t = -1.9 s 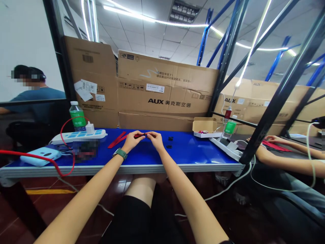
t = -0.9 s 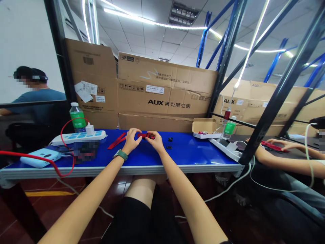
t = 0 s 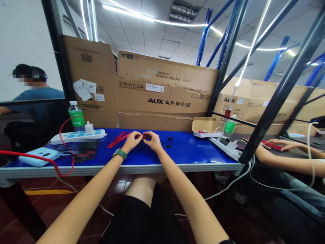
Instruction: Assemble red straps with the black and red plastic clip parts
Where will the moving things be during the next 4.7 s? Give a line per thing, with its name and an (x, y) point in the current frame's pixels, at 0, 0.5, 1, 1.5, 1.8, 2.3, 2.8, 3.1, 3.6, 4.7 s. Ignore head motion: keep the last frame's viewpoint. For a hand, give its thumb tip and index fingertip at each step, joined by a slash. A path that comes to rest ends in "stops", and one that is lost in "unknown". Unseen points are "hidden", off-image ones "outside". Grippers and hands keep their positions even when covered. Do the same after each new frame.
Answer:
flat red strap: (121, 140) (121, 140) (121, 140) (121, 140) (121, 140) (121, 140) (125, 143) (142, 144) (147, 146) (147, 145)
left hand: (142, 136)/(142, 137) (140, 135)/(139, 136) (142, 138)/(142, 134) (142, 143)/(145, 141) (141, 143)/(145, 143) (134, 141)/(131, 140) (133, 141)/(130, 139) (142, 144)/(143, 144) (143, 144)/(147, 144) (143, 144)/(146, 144)
right hand: (143, 140)/(143, 134) (145, 139)/(145, 133) (146, 136)/(146, 132) (150, 140)/(146, 138) (148, 140)/(147, 141) (155, 141)/(155, 139) (161, 140)/(163, 137) (162, 139)/(165, 136) (163, 138)/(164, 134) (166, 139)/(165, 140)

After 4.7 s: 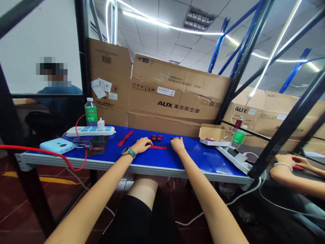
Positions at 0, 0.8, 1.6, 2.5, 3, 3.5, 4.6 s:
flat red strap: (155, 147) (148, 147) (148, 145) (171, 148) stops
left hand: (150, 145)/(152, 146) (148, 138)/(149, 139) (142, 143)/(143, 142) (150, 140)/(149, 136) (152, 143)/(153, 140) (151, 144)/(150, 139) (152, 141)/(151, 139)
right hand: (173, 143)/(171, 144) (152, 142)/(151, 140) (151, 147)/(152, 145) (156, 141)/(154, 140) (153, 142)/(152, 140) stops

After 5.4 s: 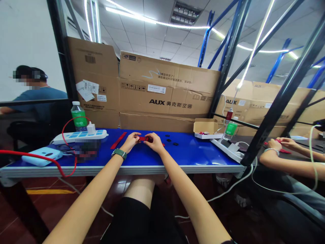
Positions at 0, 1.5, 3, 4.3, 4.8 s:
red strap with black clip: (144, 139) (160, 138) hidden hidden hidden
flat red strap: (164, 145) (121, 148) (121, 146) (122, 148) (149, 142)
black plastic clip part: (176, 144) (176, 144) (153, 142) (149, 140) (143, 142)
left hand: (140, 138)/(141, 134) (150, 148)/(149, 147) (147, 145)/(149, 145) (148, 143)/(148, 139) (149, 147)/(148, 141)
right hand: (144, 142)/(145, 137) (159, 138)/(158, 136) (154, 138)/(150, 136) (148, 140)/(148, 142) (156, 137)/(156, 137)

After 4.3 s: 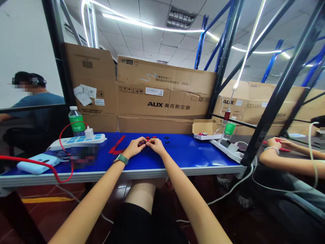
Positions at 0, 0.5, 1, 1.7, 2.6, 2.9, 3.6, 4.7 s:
flat red strap: (120, 152) (147, 145) (148, 148) (142, 140) (142, 139) (143, 140) (145, 140) (146, 141)
black plastic clip part: (147, 143) (142, 145) (143, 147) (139, 141) (138, 140) (139, 140) (140, 142) (144, 142)
right hand: (147, 143)/(147, 145) (155, 139)/(154, 140) (154, 139)/(150, 138) (148, 141)/(145, 138) (147, 141)/(145, 140) (147, 141)/(149, 139) (149, 139)/(150, 139) (143, 144)/(149, 143)

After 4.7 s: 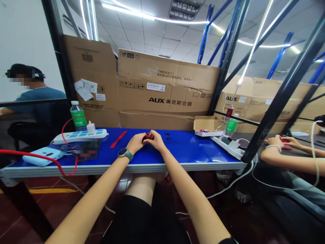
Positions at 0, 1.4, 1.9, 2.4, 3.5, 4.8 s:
left hand: (148, 141)/(147, 141) (145, 138)/(146, 135) stops

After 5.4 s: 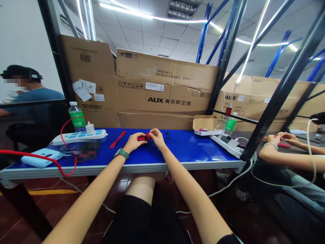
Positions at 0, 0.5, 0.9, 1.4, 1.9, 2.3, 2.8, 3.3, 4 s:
left hand: (147, 142)/(147, 136) (147, 140)/(147, 135) (145, 136)/(144, 133) (146, 137)/(146, 135) (144, 134)/(144, 133) (146, 138)/(145, 137) (145, 136)/(146, 134) stops
right hand: (149, 133)/(151, 132) (148, 135)/(149, 134) (147, 135)/(146, 134) (148, 136)/(144, 136) (146, 135)/(145, 135) (147, 138)/(146, 139) (147, 137)/(146, 138) (146, 137)/(145, 138) (147, 136)/(145, 133)

